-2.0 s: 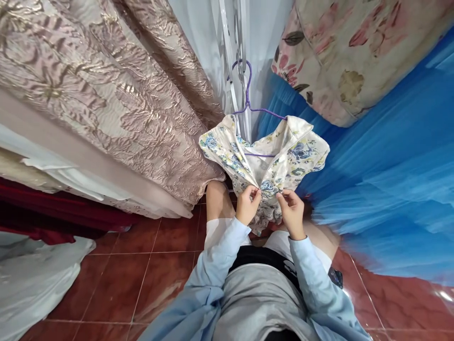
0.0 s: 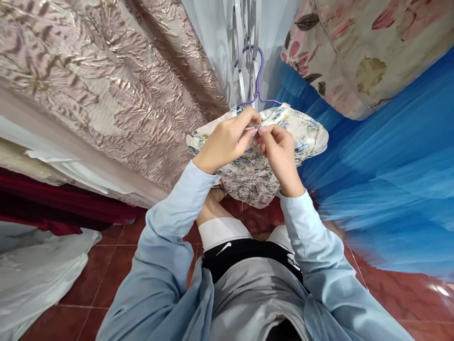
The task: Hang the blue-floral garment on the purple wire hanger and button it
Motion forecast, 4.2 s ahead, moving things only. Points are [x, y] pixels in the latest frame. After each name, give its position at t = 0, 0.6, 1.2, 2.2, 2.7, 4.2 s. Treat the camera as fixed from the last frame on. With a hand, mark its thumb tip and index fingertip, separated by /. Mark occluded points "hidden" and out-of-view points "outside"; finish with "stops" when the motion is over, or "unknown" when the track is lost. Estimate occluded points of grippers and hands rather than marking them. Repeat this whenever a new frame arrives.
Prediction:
white blue-floral garment: [255, 159] [258, 154] [258, 157] [257, 160] [278, 181] [245, 154]
purple wire hanger: [258, 102] [258, 102] [258, 102] [258, 102] [258, 102] [245, 105]
left hand: [257, 134]/[261, 128] [261, 129]/[263, 131] [264, 133]/[262, 135] [181, 126]/[187, 126] [246, 168]/[244, 173] [196, 95]/[196, 100]
right hand: [258, 125]/[258, 139] [258, 135]/[267, 148] [258, 135]/[264, 148] [254, 191]/[262, 197] [250, 201]/[250, 187] [276, 132]/[275, 137]

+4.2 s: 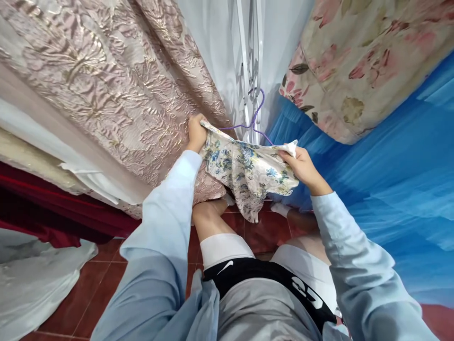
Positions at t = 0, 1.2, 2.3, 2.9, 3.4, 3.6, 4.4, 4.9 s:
white blue-floral garment: [248, 170] [244, 228] [245, 186] [253, 181] [250, 174] [250, 174] [256, 175] [271, 172]
right hand: [276, 152]/[276, 156] [254, 202]/[250, 186] [262, 210]/[269, 219] [266, 215]/[270, 219] [265, 220]/[266, 220] [265, 220]/[266, 222] [270, 231]/[272, 233] [272, 230]/[274, 234]

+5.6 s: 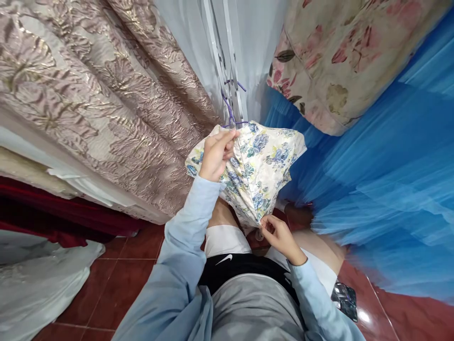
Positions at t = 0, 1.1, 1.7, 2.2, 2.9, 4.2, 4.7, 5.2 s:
white blue-floral garment: [250, 169] [241, 168] [242, 167] [241, 169] [243, 170] [265, 185] [281, 198] [265, 175]
left hand: [237, 125]/[237, 136] [234, 150]/[229, 141] [238, 143]/[240, 143] [237, 142]/[239, 143] [191, 169]/[191, 177] [275, 193]/[263, 195] [221, 208]/[221, 218] [267, 194]/[259, 174]
right hand: [260, 224]/[261, 229] [240, 149]/[242, 157] [240, 145]/[241, 150] [238, 146]/[241, 152] [238, 188]/[239, 188] unknown

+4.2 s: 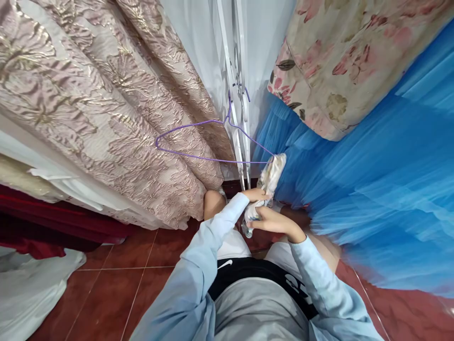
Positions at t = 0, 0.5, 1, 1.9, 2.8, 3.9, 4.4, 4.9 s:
white blue-floral garment: [265, 188] [284, 199] [269, 177] [236, 177] [247, 169] [226, 176] [233, 180] [236, 181]
purple wire hanger: [223, 137] [223, 137] [223, 137] [223, 134] [227, 120] hidden hidden [245, 134]
left hand: [276, 196]/[264, 198] [226, 210]/[223, 221] [269, 196]/[261, 177] [183, 160]/[183, 162] [207, 138]/[204, 146] unknown

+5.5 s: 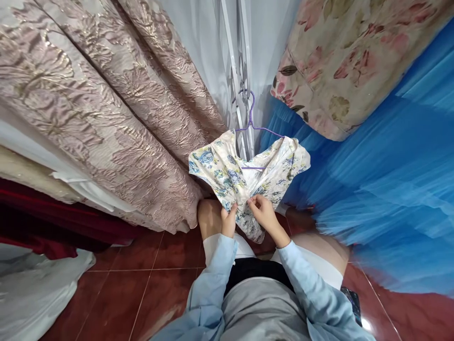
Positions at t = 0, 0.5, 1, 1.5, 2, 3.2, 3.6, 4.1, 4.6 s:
white blue-floral garment: [248, 185] [260, 180] [261, 176] [258, 176] [259, 174] [262, 174] [274, 191] [274, 215] [280, 209]
left hand: [236, 203]/[229, 195] [248, 214]/[249, 213] [272, 214]/[275, 216] [249, 157]/[250, 146] [249, 145]/[248, 148] [213, 164]/[217, 171] [239, 191]/[239, 197] [267, 220]/[266, 218] [232, 205]/[227, 206]
right hand: [248, 201]/[250, 205] [247, 214]/[249, 220] [258, 148]/[261, 156] [256, 147]/[258, 156] [248, 150]/[254, 160] [240, 190]/[239, 186] [242, 205]/[236, 184] [290, 181]/[285, 184] [319, 166]/[307, 176]

